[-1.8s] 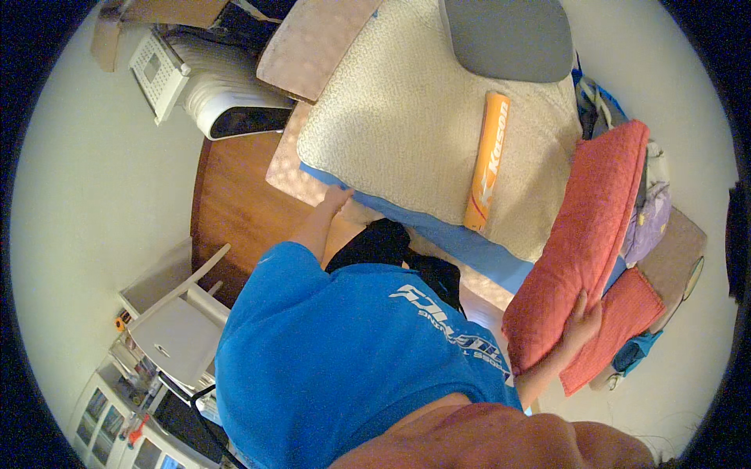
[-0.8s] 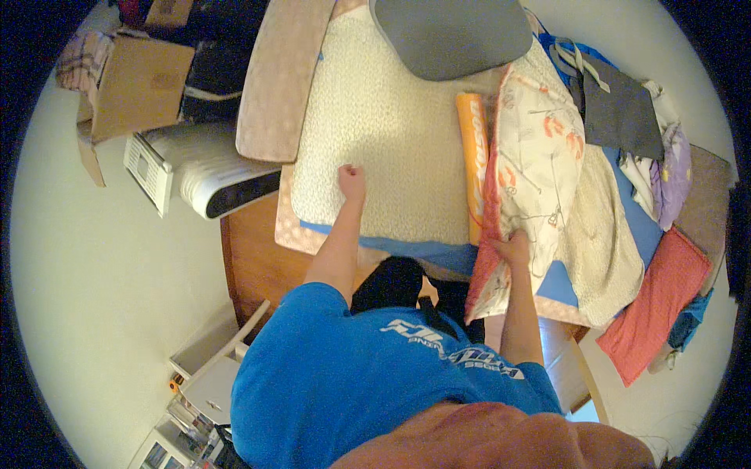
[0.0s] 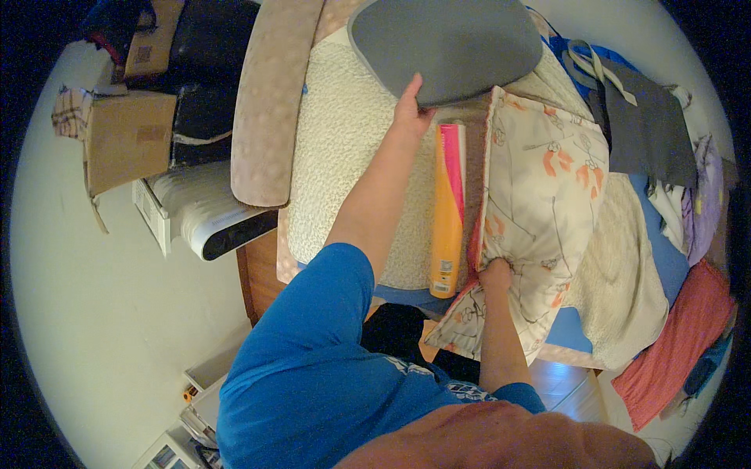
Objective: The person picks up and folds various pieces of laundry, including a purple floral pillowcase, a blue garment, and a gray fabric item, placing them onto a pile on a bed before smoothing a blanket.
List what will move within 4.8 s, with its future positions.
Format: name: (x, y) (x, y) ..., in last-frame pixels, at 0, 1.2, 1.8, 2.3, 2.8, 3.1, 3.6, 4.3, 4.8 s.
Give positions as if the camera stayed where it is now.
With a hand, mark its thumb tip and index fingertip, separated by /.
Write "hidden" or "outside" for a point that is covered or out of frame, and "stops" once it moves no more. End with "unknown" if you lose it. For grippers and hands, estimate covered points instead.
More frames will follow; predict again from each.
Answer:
red and floral pillow: (534, 217) (521, 208) (533, 200) (527, 191) (527, 187) (530, 188) (524, 198) (508, 227) (521, 230)
gray seat cushion: (446, 45) (351, 227) (351, 227) (351, 227) (351, 227) (351, 227) (351, 227) (351, 227) (329, 220)
cream textured blanket: (417, 193) (432, 113) (430, 86) (435, 99) (444, 99) (523, 215) stops
left hand: (419, 77)/(421, 81) (353, 95)/(357, 99) (328, 5)/(332, 6) (360, 32)/(334, 21) (357, 9)/(334, 4) (379, 7)/outside (438, 69)/(425, 45) (441, 188)/(432, 160) (298, 256)/(284, 258)
right hand: (483, 270)/(493, 268) (512, 152)/(517, 151) (513, 157)/(519, 160) (513, 158)/(517, 162) (512, 161)/(519, 164) (511, 157)/(516, 160) (512, 156)/(518, 158) (507, 143)/(517, 143) (559, 272)/(569, 276)

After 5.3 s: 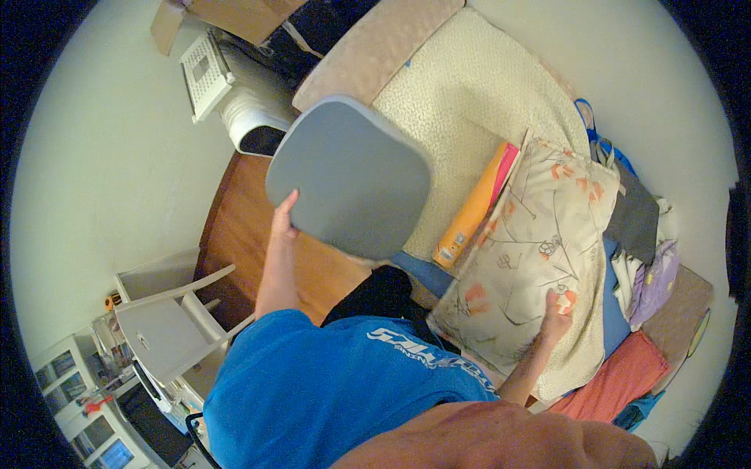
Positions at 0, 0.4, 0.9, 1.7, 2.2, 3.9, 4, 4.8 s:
red and floral pillow: (537, 249) (556, 160) (458, 78) stops
red and floral pillow: (616, 381) (616, 381) (616, 381) (616, 381) (616, 381) (611, 392) (610, 392) (637, 380)
gray seat cushion: (349, 178) (304, 219) (280, 221) (363, 132) (377, 134) stops
left hand: (295, 195)/(299, 191) (256, 234)/(262, 228) (242, 236)/(247, 227) (258, 130)/(278, 123) (359, 213)/(359, 212) (478, 318)/(474, 309) (483, 319)/(478, 309) (486, 308)/(477, 304)
right hand: (553, 294)/(561, 293) (594, 225)/(602, 222) (450, 220)/(458, 216) (466, 306)/(469, 306) (462, 334)/(466, 332) (594, 411)/(593, 420) (592, 407)/(592, 415) (620, 373)/(622, 370)

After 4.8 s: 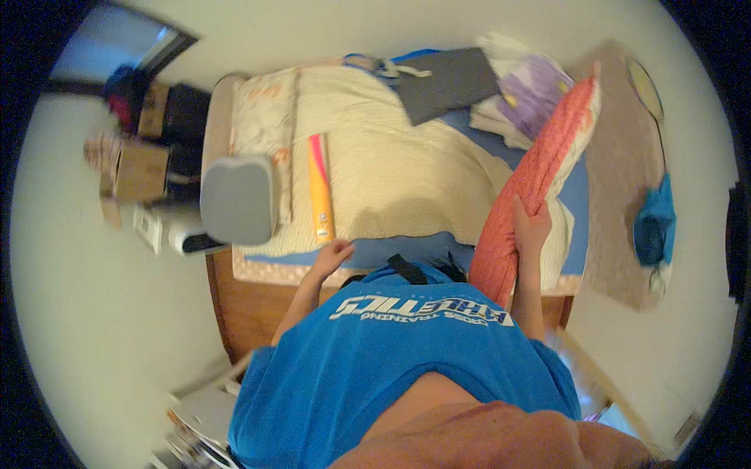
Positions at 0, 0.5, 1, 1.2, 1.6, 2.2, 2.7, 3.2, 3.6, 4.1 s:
red and floral pillow: (534, 182) (334, 207) (337, 212) (297, 201) (227, 163) (211, 189) (253, 182) (253, 182) (267, 179) (248, 184)
gray seat cushion: (238, 200) (238, 200) (239, 205) (239, 210) (212, 246) (203, 298) (166, 288) (239, 194) (366, 213) (359, 215)
left hand: (347, 250)/(346, 253) (334, 224)/(343, 224) (258, 246)/(269, 250) (260, 235)/(269, 236) (224, 275)/(229, 270) (228, 327)/(230, 319) (210, 322)/(208, 314) (211, 242)/(214, 232) (238, 186)/(229, 187) (214, 176)/(214, 177)
right hand: (515, 196)/(525, 193) (402, 235)/(414, 223) (410, 236)/(419, 227) (374, 211)/(381, 205) (283, 150)/(290, 135) (255, 121)/(244, 115) (304, 237)/(311, 225) (307, 193)/(317, 188) (375, 207)/(392, 200) (377, 220)/(393, 212)

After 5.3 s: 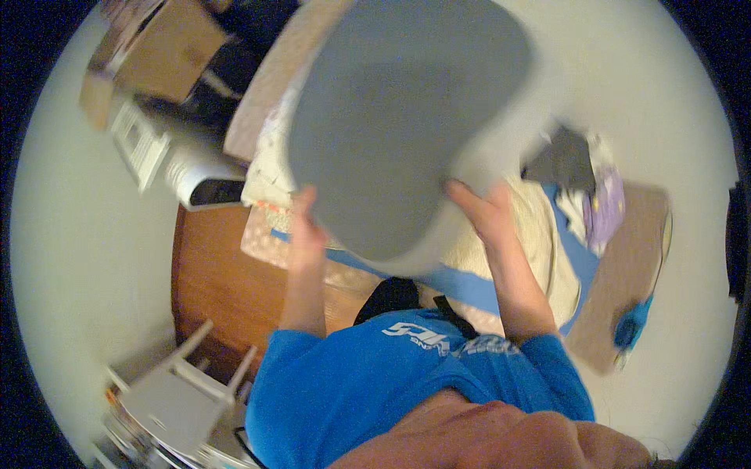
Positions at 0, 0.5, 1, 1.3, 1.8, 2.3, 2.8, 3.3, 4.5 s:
gray seat cushion: (417, 123) (316, 124) (323, 123) stops
cream textured blanket: (522, 229) (522, 229) (522, 229) (522, 229) (568, 260) (562, 260) (579, 265) (588, 228) (588, 228)
folded purple floral and white bedding: (602, 202) (602, 202) (602, 202) (602, 202) (602, 202) (602, 202) (602, 202) (602, 202) (613, 231)
left hand: (314, 196)/(316, 184) (258, 178)/(244, 180) (361, 247)/(351, 246) (395, 288)/(386, 283) (439, 315)/(430, 308) (446, 321)/(437, 315) (455, 302)/(447, 297) (539, 237)/(549, 219) (554, 236)/(563, 223)
right hand: (453, 193)/(460, 169) (444, 308)/(447, 303) (481, 319)/(482, 319) (500, 310)/(495, 315) (568, 282)/(566, 279) (547, 294)/(539, 292) (560, 293)/(552, 288) (544, 320)/(541, 323) (568, 252)/(564, 245)

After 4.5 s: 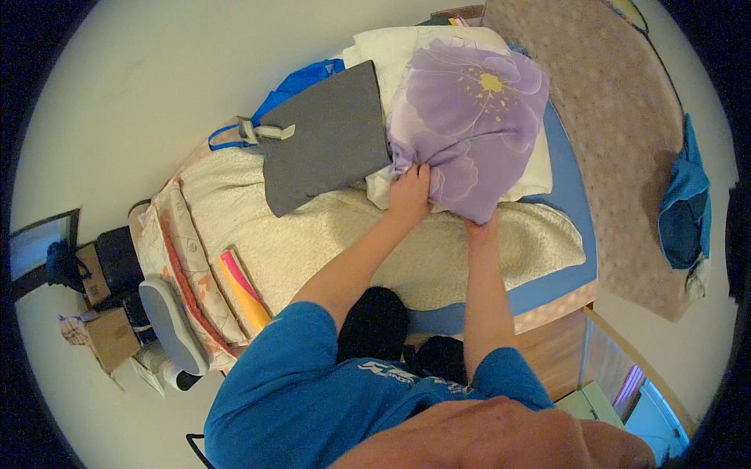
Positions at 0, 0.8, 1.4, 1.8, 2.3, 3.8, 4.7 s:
folded purple floral and white bedding: (460, 123) (472, 252) (466, 245) (475, 242) (470, 244) (476, 227) (478, 235)
gray felt tote bag: (326, 138) (326, 138) (285, 224) (278, 174) (458, 41) (459, 65) (518, 59)
left hand: (428, 200)/(425, 170) (445, 327)/(449, 318) (298, 242)/(304, 246) (313, 219)/(321, 215) (376, 17)/(372, 6) (422, 132)/(424, 143) (459, 8)/outside
right hand: (489, 187)/(481, 177) (571, 301)/(569, 295) (509, 249)/(517, 235) (483, 226)/(486, 209) (483, 224)/(490, 206) (470, 213)/(484, 203) (472, 214)/(487, 206)

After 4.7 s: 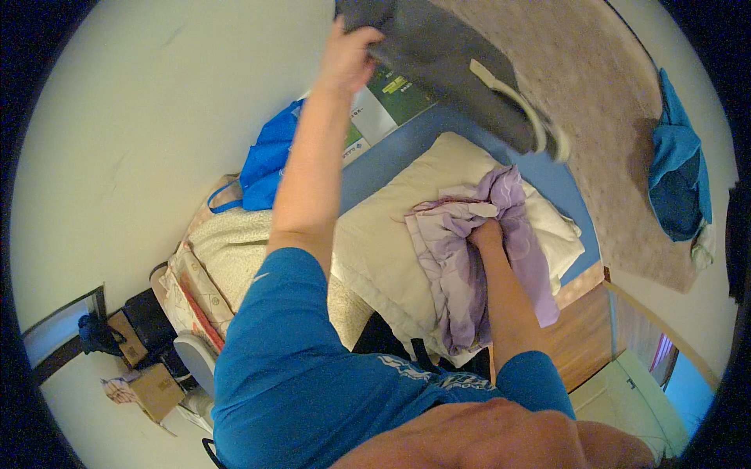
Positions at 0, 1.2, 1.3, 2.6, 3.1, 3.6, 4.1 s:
folded purple floral and white bedding: (458, 249) (472, 255) (470, 254) (467, 251) (462, 255) stops
gray felt tote bag: (452, 64) (353, 103) (356, 104) (391, 100) (383, 96) stops
blue tote bag: (272, 158) (272, 158) (272, 158) (272, 158) (272, 158) (260, 160) (270, 173)
left hand: (374, 35)/(367, 13) (403, 111)/(393, 81) (417, 110)/(410, 79) (463, 93)/(450, 73) (307, 164)/(289, 158) (262, 187)/(255, 174) (322, 237)/(306, 224)
right hand: (456, 223)/(471, 209) (473, 238)/(482, 221) (468, 236)/(477, 220) (462, 228)/(466, 219) (466, 228)/(468, 216) (472, 231)/(470, 216) (469, 224)/(467, 208)

